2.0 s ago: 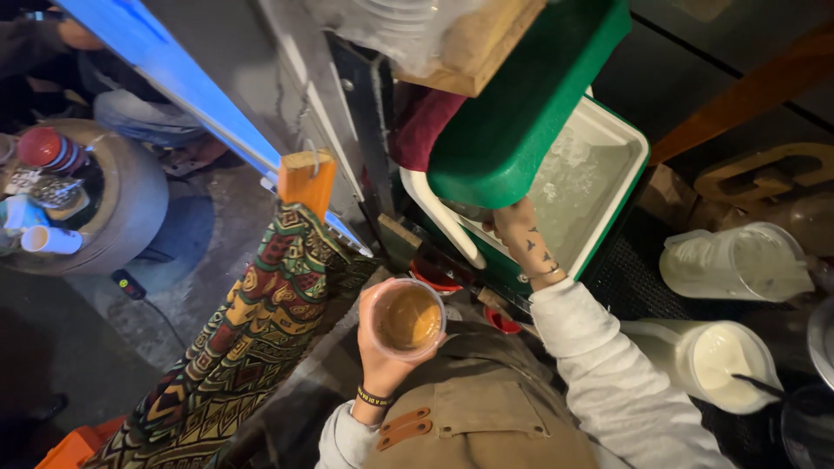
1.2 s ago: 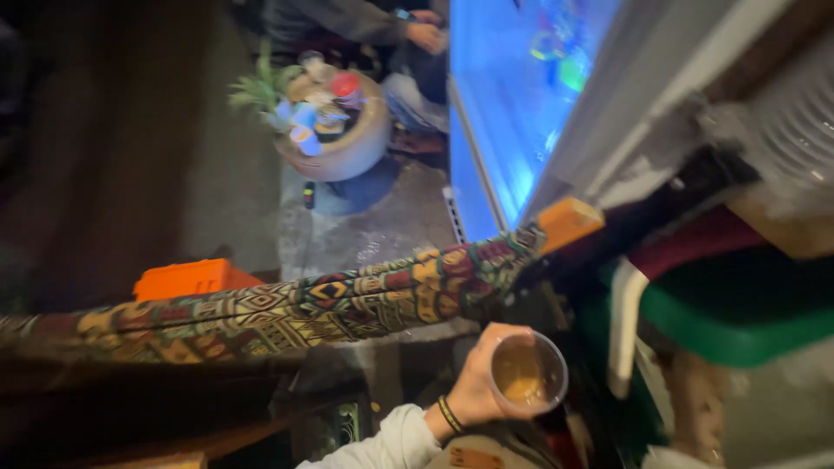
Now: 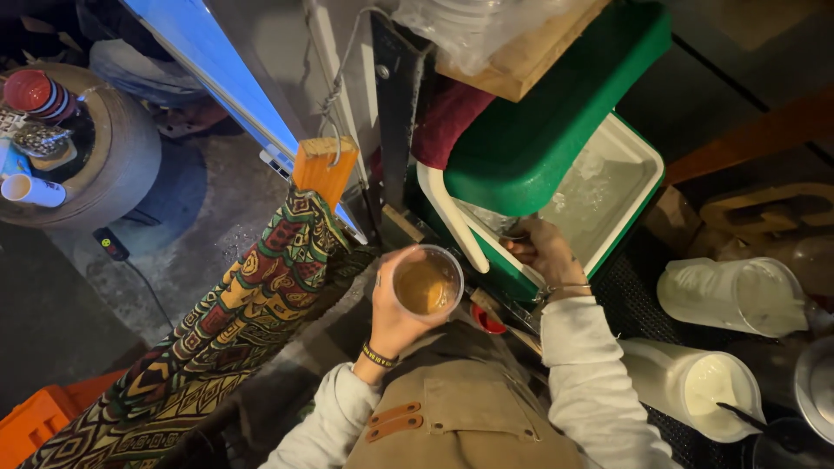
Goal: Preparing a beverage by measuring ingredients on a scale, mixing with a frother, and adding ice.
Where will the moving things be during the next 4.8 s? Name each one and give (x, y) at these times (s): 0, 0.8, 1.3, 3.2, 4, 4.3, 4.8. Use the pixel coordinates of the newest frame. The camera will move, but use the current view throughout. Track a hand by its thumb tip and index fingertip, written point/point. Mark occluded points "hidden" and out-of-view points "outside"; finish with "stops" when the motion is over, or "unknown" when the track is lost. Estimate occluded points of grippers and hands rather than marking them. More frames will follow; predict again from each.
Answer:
clear plastic drink cup: (426, 283) (426, 287) (413, 293) (386, 332) (416, 314) (418, 317) (422, 319)
metal ice scoop: (489, 221) (493, 277) (554, 247) hidden (486, 198) (488, 202) (490, 208)
left hand: (456, 312)/(414, 249) (451, 304)/(415, 258) (441, 308)/(396, 261) (418, 352)/(369, 300) (448, 335)/(396, 283) (450, 338)/(399, 287) (453, 338)/(402, 287)
right hand: (511, 228)/(506, 235) (530, 276)/(534, 254) (594, 253)/(587, 254) unknown

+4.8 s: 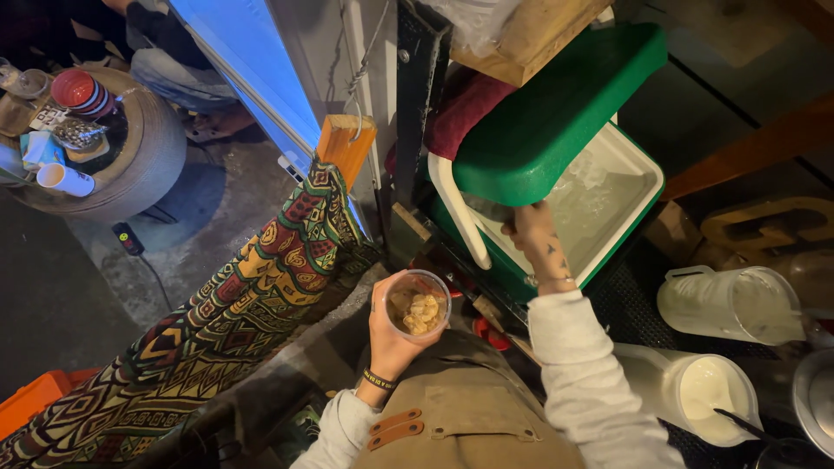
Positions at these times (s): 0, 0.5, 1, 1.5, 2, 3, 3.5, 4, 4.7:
clear plastic drink cup: (418, 305) (434, 273) (432, 272) (441, 279) (439, 281) (442, 280) (440, 288) (434, 299) (445, 310)
metal ice scoop: (491, 211) (519, 220) (500, 280) (503, 288) (509, 288) (515, 287) (543, 244) (520, 221) hidden
green cooler lid: (558, 117) (558, 117) (558, 117) (558, 117) (558, 117) (558, 117) (558, 117) (568, 109) (563, 186)
left hand: (447, 326)/(401, 274) (460, 298)/(420, 243) (458, 294)/(427, 244) (466, 301)/(440, 250) (467, 301)/(437, 249) (470, 305)/(443, 251) (466, 314)/(435, 258) (455, 314)/(425, 267) (456, 330)/(439, 279)
right hand: (513, 203)/(504, 218) (530, 242)/(525, 245) (534, 283)/(534, 273) (535, 291)/(530, 284) (549, 295)/(539, 294) (555, 291)/(544, 284) (564, 268)/(562, 271) (577, 111)/(629, 120) (607, 227)/(642, 226)

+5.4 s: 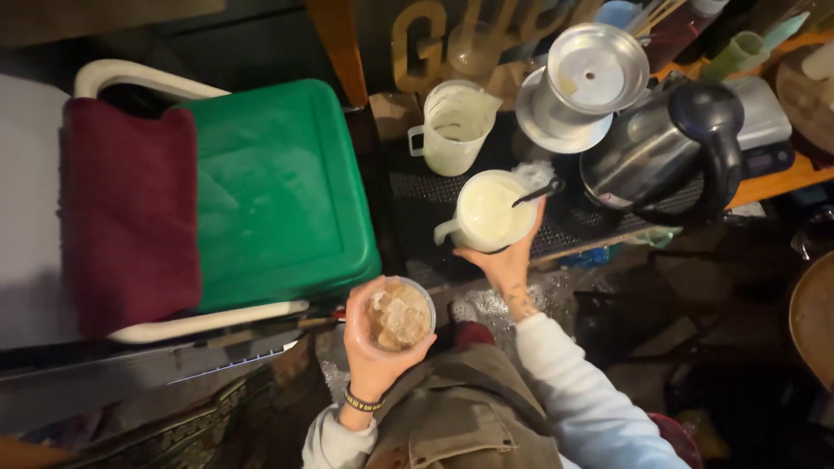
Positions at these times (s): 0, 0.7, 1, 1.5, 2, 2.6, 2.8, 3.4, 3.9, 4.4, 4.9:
clear plastic drink cup: (397, 317) (493, 195) stops
plastic pitcher full of cream: (491, 215) (602, 227) (555, 232) (474, 257) (475, 259) (465, 248) (470, 248) (445, 237) (443, 208) (417, 210) (412, 239)
black-handled ladle: (536, 194) (536, 194) (536, 194) (500, 248) (538, 233) (525, 208) (534, 214) (507, 207) (520, 147) (534, 181) (527, 215)
left hand: (432, 331)/(382, 281) (502, 231)/(434, 182) (550, 301)/(514, 281) (488, 299)/(455, 315) (488, 303)/(456, 314) (483, 294)/(445, 311) (483, 297)/(448, 308) (466, 277)/(437, 304) (466, 249)/(426, 287) (442, 250)/(414, 294) (439, 284)/(411, 328)
right hand: (457, 250)/(542, 200) (567, 273)/(617, 175) (566, 288)/(551, 163) (540, 232)/(537, 221) (629, 190)/(625, 191) (615, 144)/(599, 146) (649, 173)/(642, 181) (584, 160)/(574, 168) (635, 117)/(649, 126) (636, 158)/(622, 164) (603, 229)/(603, 231)

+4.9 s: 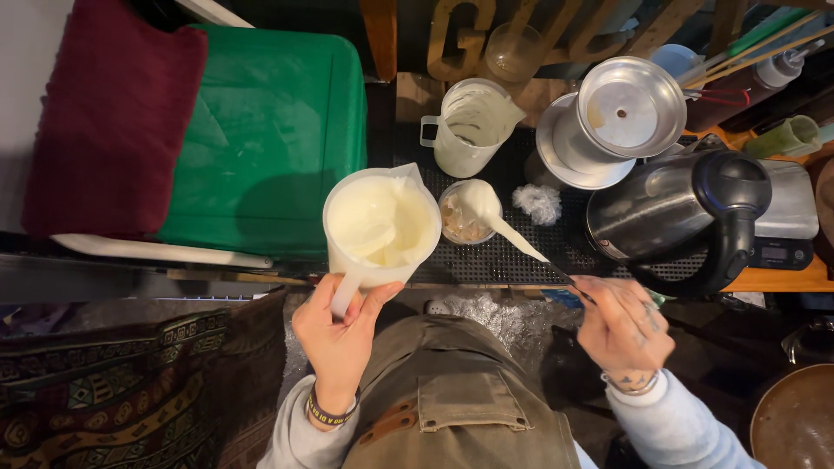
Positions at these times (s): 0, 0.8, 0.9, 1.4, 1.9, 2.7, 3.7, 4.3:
plastic pitcher full of cream: (380, 228) (380, 228) (379, 231) (387, 229) (401, 232) (432, 248) (417, 244) (406, 223)
black-handled ladle: (516, 238) (512, 241) (512, 233) (509, 236) (556, 212) (527, 248) (494, 246) (551, 200)
left hand: (395, 282)/(352, 318) (393, 287)/(348, 324) (394, 287)/(350, 322) (399, 289)/(354, 323) (417, 281)/(370, 307) (437, 300)/(381, 317) (427, 284)/(389, 325) (420, 273)/(375, 305)
right hand: (579, 277)/(578, 279) (580, 278)/(577, 279) (590, 277)/(583, 278) (574, 274)/(565, 276) (672, 234)/(660, 229) (644, 221)/(623, 222) (570, 236)/(556, 235) (671, 221)/(657, 217)

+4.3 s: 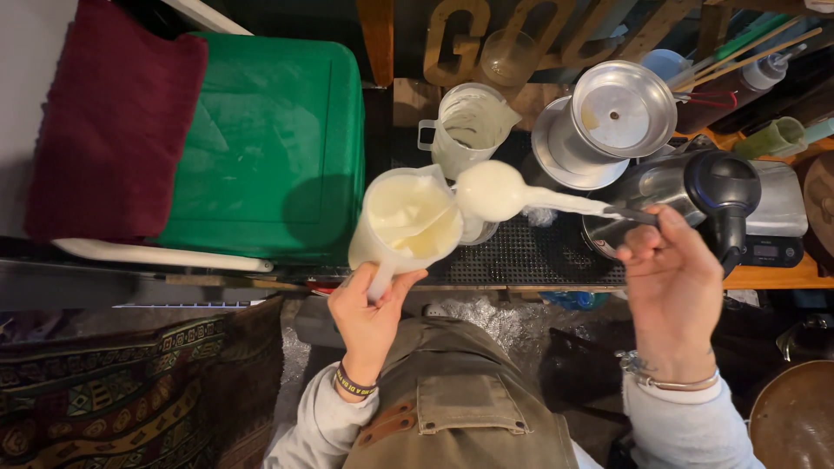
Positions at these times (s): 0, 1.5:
plastic pitcher full of cream: (407, 224) (389, 231)
black-handled ladle: (547, 199) (520, 235)
left hand: (420, 273)/(377, 305) (404, 288)/(358, 321)
right hand: (665, 217)/(651, 213) (605, 272)/(585, 270)

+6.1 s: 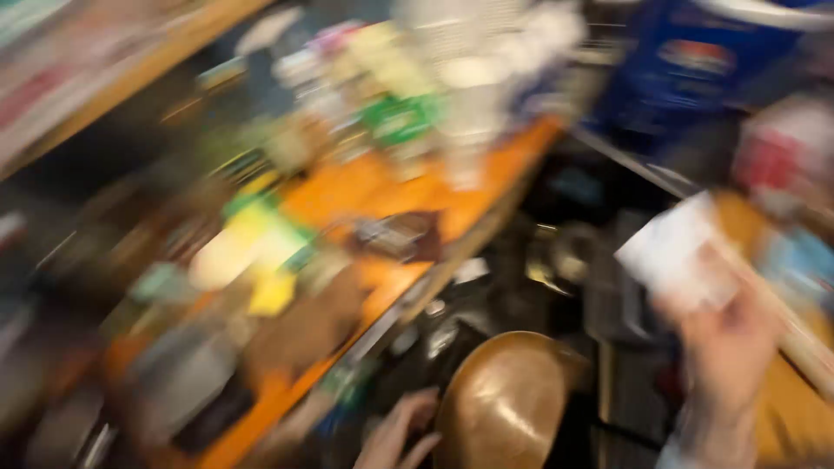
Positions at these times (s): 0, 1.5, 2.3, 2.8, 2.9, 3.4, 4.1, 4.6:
white paper napkin: (675, 251) outside outside outside outside outside outside outside
left hand: (436, 439)/(423, 384) outside outside outside outside outside outside outside
right hand: (663, 310)/(694, 274) outside outside outside outside outside outside outside

